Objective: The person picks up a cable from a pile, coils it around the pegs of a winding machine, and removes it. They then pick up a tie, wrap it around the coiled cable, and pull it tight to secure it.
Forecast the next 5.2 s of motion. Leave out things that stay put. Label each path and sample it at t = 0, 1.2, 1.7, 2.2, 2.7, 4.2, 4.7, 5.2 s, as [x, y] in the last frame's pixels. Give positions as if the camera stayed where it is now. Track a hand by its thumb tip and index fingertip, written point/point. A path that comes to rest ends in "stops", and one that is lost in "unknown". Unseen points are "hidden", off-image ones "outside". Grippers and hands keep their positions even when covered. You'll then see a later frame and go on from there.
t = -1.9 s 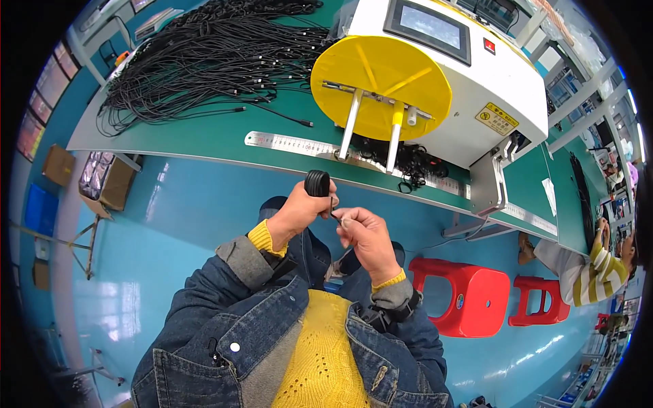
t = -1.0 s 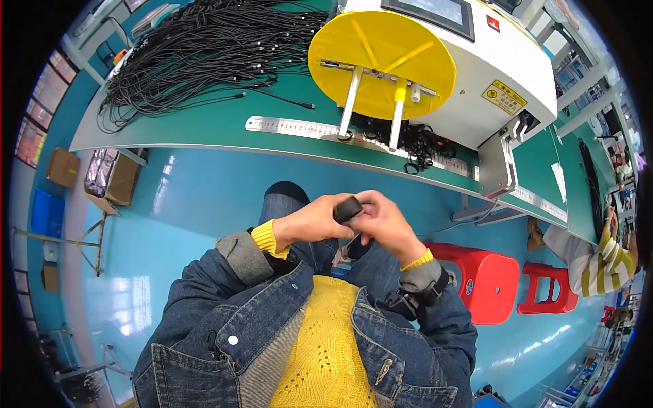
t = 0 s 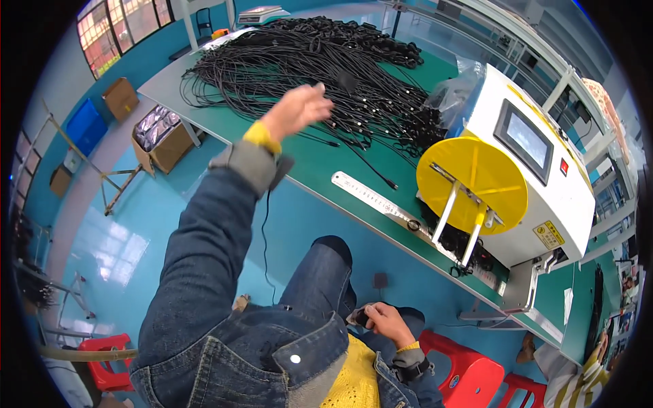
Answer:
black cable: hidden [291, 210] [333, 181] [349, 170] [357, 159] [451, 224] [453, 230] [422, 278]
left hand: [319, 106]/[321, 107] [399, 302]/[400, 296] [436, 211]/[440, 205] [441, 189]/[444, 185] [427, 188]/[435, 179] [440, 232]/[450, 187] [448, 237]/[453, 215] [412, 282]/[410, 272]
right hand: [364, 309]/[365, 317] [443, 286]/[452, 274] [469, 246]/[477, 239] [458, 240]/[458, 253] [415, 301]/[415, 307] [450, 236]/[487, 217] [443, 235]/[469, 228] [418, 274]/[426, 275]

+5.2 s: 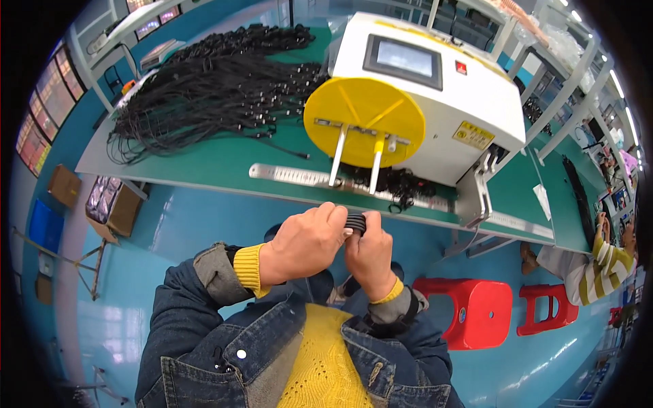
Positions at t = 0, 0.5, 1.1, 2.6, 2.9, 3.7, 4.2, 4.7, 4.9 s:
black cable: [354, 222] [340, 247] [326, 267] [316, 238] [328, 230] [318, 203] [318, 174] [325, 177] [319, 173]
small black tie: hidden hidden hidden hidden [388, 206] [338, 225] [373, 202] [375, 218] [366, 216]
left hand: [344, 229]/[338, 220] [353, 256]/[350, 260] [332, 288]/[323, 289] [326, 251]/[322, 254] [342, 242]/[338, 245] [340, 213]/[335, 208] [328, 184]/[325, 177] [315, 184]/[320, 167] [315, 183]/[318, 169]
right hand: [350, 220]/[360, 218] [335, 253]/[342, 243] [323, 272]/[326, 259] [383, 215]/[388, 207] [387, 214]/[388, 209] [339, 230]/[341, 221] [379, 207]/[372, 207] [379, 220]/[374, 220] [372, 219]/[368, 221]

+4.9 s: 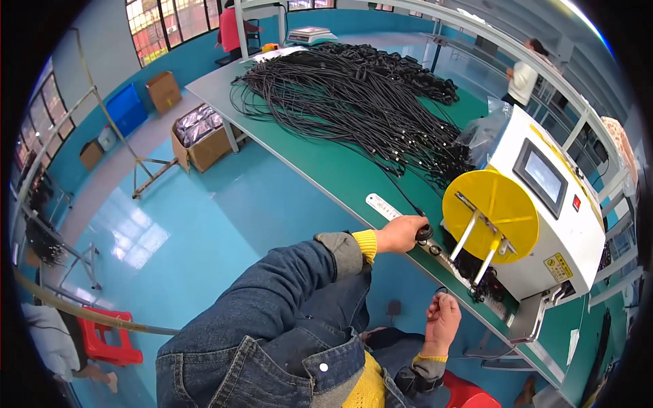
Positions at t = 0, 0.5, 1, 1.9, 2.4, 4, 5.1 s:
black cable: [423, 233] [416, 243] [409, 268] [406, 306] [412, 311] hidden hidden
small black tie: [442, 291] [436, 286] [423, 295] hidden hidden hidden hidden
left hand: [415, 239]/[424, 229] [426, 263]/[427, 259] [418, 288]/[418, 283] [398, 321]/[400, 322] [405, 311]/[408, 315] [348, 112]/[345, 106] [331, 84]/[332, 85]
right hand: [446, 297]/[440, 296] [437, 292]/[431, 292] [424, 301]/[417, 299] [418, 314]/[417, 312] [417, 307]/[417, 310] [379, 321]/[378, 326] [381, 329]/[381, 331]

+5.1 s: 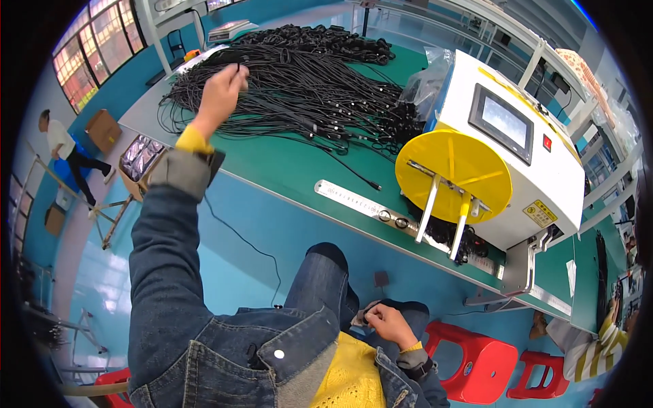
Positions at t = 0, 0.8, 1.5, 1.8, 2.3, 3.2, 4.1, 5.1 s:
black cable: [239, 71] [298, 180] [296, 178] [297, 179] [437, 204] [442, 219] [443, 215] [444, 225]
left hand: [242, 80]/[245, 81] [415, 221]/[420, 221] [412, 191]/[420, 195] [418, 180]/[423, 183] [412, 187]/[413, 179] [421, 237]/[432, 208] [431, 232]/[436, 187] [434, 228]/[433, 212]
right hand: [369, 315]/[370, 316] [463, 253]/[475, 242] [463, 221]/[475, 214] [459, 216]/[466, 214] [427, 266]/[429, 268] [431, 257]/[436, 259] [437, 227]/[476, 207] [438, 226]/[454, 218]

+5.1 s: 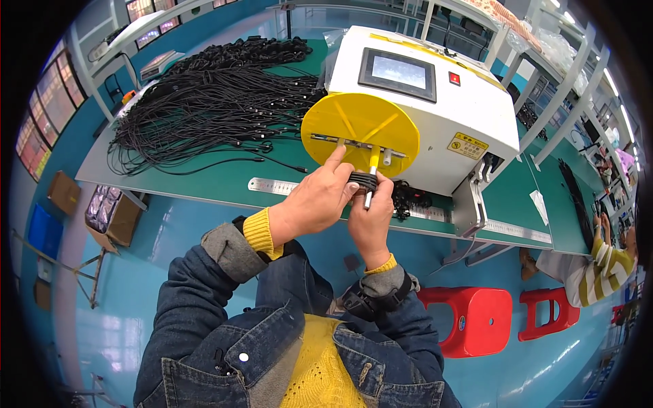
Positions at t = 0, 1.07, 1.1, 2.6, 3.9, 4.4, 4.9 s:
black cable: [362, 182] [328, 260] [328, 263] [333, 280] [291, 244] [286, 225] [316, 247]
small black tie: [314, 193] [314, 193] [314, 193] [314, 193] [314, 193] [306, 235] [325, 267]
left hand: [351, 187]/[347, 173] [336, 273]/[334, 277] [333, 278]/[331, 281] [335, 297]/[326, 304] [305, 260]/[304, 262] [302, 234]/[306, 233] [324, 257]/[323, 255]
right hand: [358, 185]/[373, 174] [332, 263]/[335, 254] [332, 266]/[334, 257] [332, 282]/[331, 272] [318, 215]/[320, 206] [309, 229]/[310, 237] [331, 277]/[325, 276]

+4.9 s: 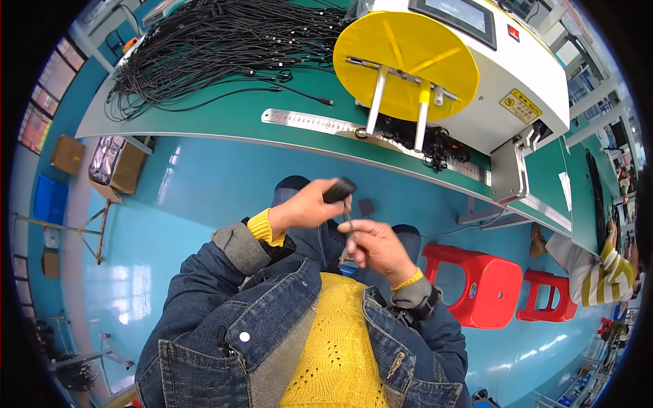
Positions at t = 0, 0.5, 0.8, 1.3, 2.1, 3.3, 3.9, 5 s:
black cable: [339, 191] [353, 225] [351, 218] [357, 218] [354, 236] [259, 73] hidden hidden
black cable: [212, 100] [212, 100] [212, 100] [212, 100] [212, 100] [212, 100] [203, 107] [238, 116]
left hand: [348, 203]/[346, 201] [351, 251]/[349, 247] [351, 235]/[356, 243] [343, 215]/[350, 216] [351, 257]/[350, 244] [262, 93]/[265, 98] [236, 97]/[232, 95] [363, 130]/[361, 127]
right hand: [354, 228]/[347, 226] [352, 233]/[352, 212] [376, 219]/[374, 211] [370, 214]/[373, 209] [359, 221]/[361, 221] [363, 247]/[366, 256] [361, 244]/[364, 251] [440, 158]/[450, 145]

